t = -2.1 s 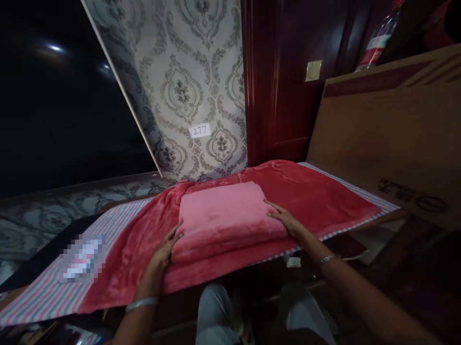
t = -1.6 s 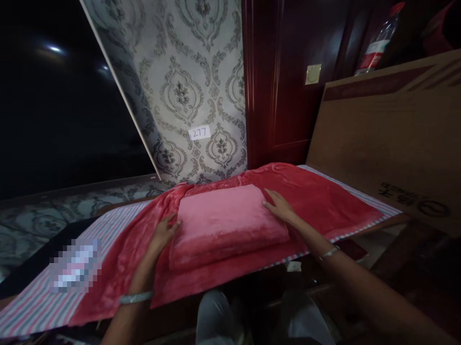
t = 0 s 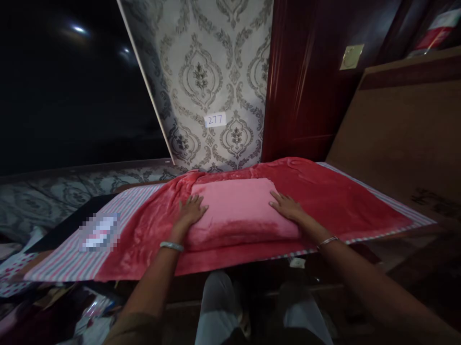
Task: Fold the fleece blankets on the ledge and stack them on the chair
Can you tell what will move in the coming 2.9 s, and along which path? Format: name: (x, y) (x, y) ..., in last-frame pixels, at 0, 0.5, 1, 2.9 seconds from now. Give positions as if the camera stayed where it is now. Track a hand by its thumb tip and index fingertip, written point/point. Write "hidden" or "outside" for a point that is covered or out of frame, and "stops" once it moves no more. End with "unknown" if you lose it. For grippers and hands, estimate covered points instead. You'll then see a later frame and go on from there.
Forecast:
left hand: (206, 205)/(202, 197) (236, 226)/(231, 209) (234, 225)/(230, 208) (189, 220)/(188, 213)
right hand: (269, 201)/(271, 191) (244, 223)/(243, 208) (266, 218)/(266, 206) (285, 208)/(279, 201)

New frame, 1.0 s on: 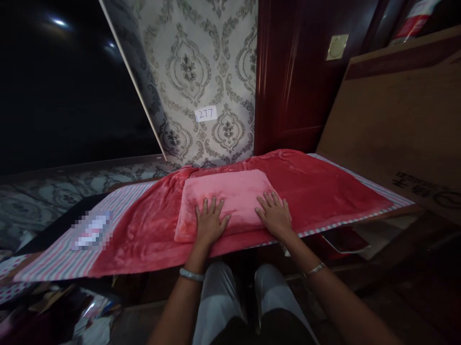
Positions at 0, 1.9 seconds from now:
left hand: (227, 217)/(222, 201) (181, 214)/(181, 208)
right hand: (258, 209)/(257, 197) (275, 197)/(270, 192)

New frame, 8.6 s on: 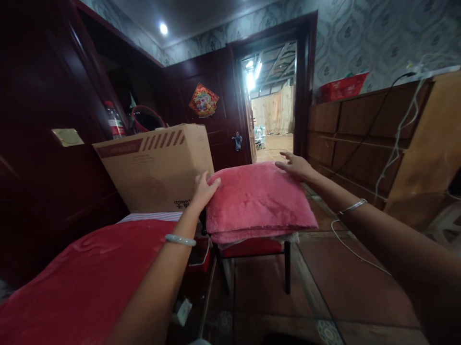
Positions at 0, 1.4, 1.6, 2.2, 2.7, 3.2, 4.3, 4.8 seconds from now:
left hand: (221, 179)/(214, 171) outside unknown

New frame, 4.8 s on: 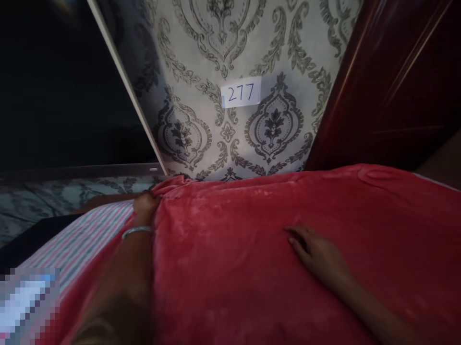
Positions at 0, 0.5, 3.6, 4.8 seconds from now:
red fleece blanket: hidden (270, 270) outside (411, 343)
right hand: (293, 237)/(284, 229) (292, 237)/(283, 229) (288, 236)/(281, 227) (297, 227)/(285, 216)

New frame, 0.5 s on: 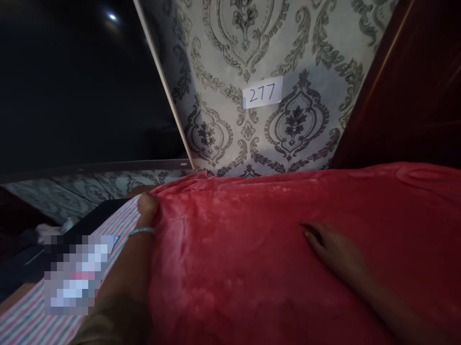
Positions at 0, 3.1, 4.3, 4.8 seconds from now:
red fleece blanket: (281, 254) (335, 326) (402, 312) (402, 312)
left hand: (157, 197)/(154, 199) (66, 321)/(59, 332) (236, 236)/(229, 218) (311, 220)/(298, 204)
right hand: (306, 231)/(299, 224) (303, 230)/(296, 222) (312, 221)/(300, 211) outside/(453, 207)

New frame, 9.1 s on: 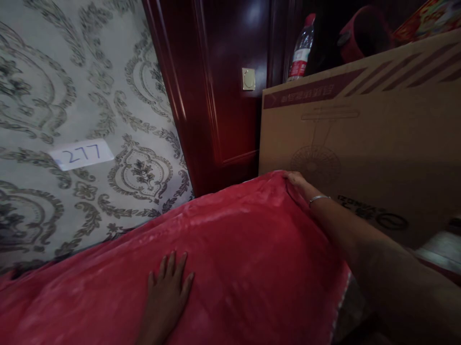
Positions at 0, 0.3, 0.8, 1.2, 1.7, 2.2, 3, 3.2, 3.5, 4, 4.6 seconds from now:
red fleece blanket: (209, 264) (210, 271) (212, 274) (214, 267) (215, 261) (215, 261) (215, 261) (215, 261) (175, 284) (168, 318) outside
left hand: (187, 274)/(184, 254) (187, 272)/(184, 252) (187, 272)/(185, 252) (188, 275)/(186, 254) (189, 277)/(187, 256) (189, 277)/(187, 257) (189, 269)/(186, 252) (190, 268)/(189, 256) outside/(263, 343) outside outside
right hand: (281, 176)/(278, 178) (285, 173)/(283, 173) (292, 165)/(290, 164) unknown

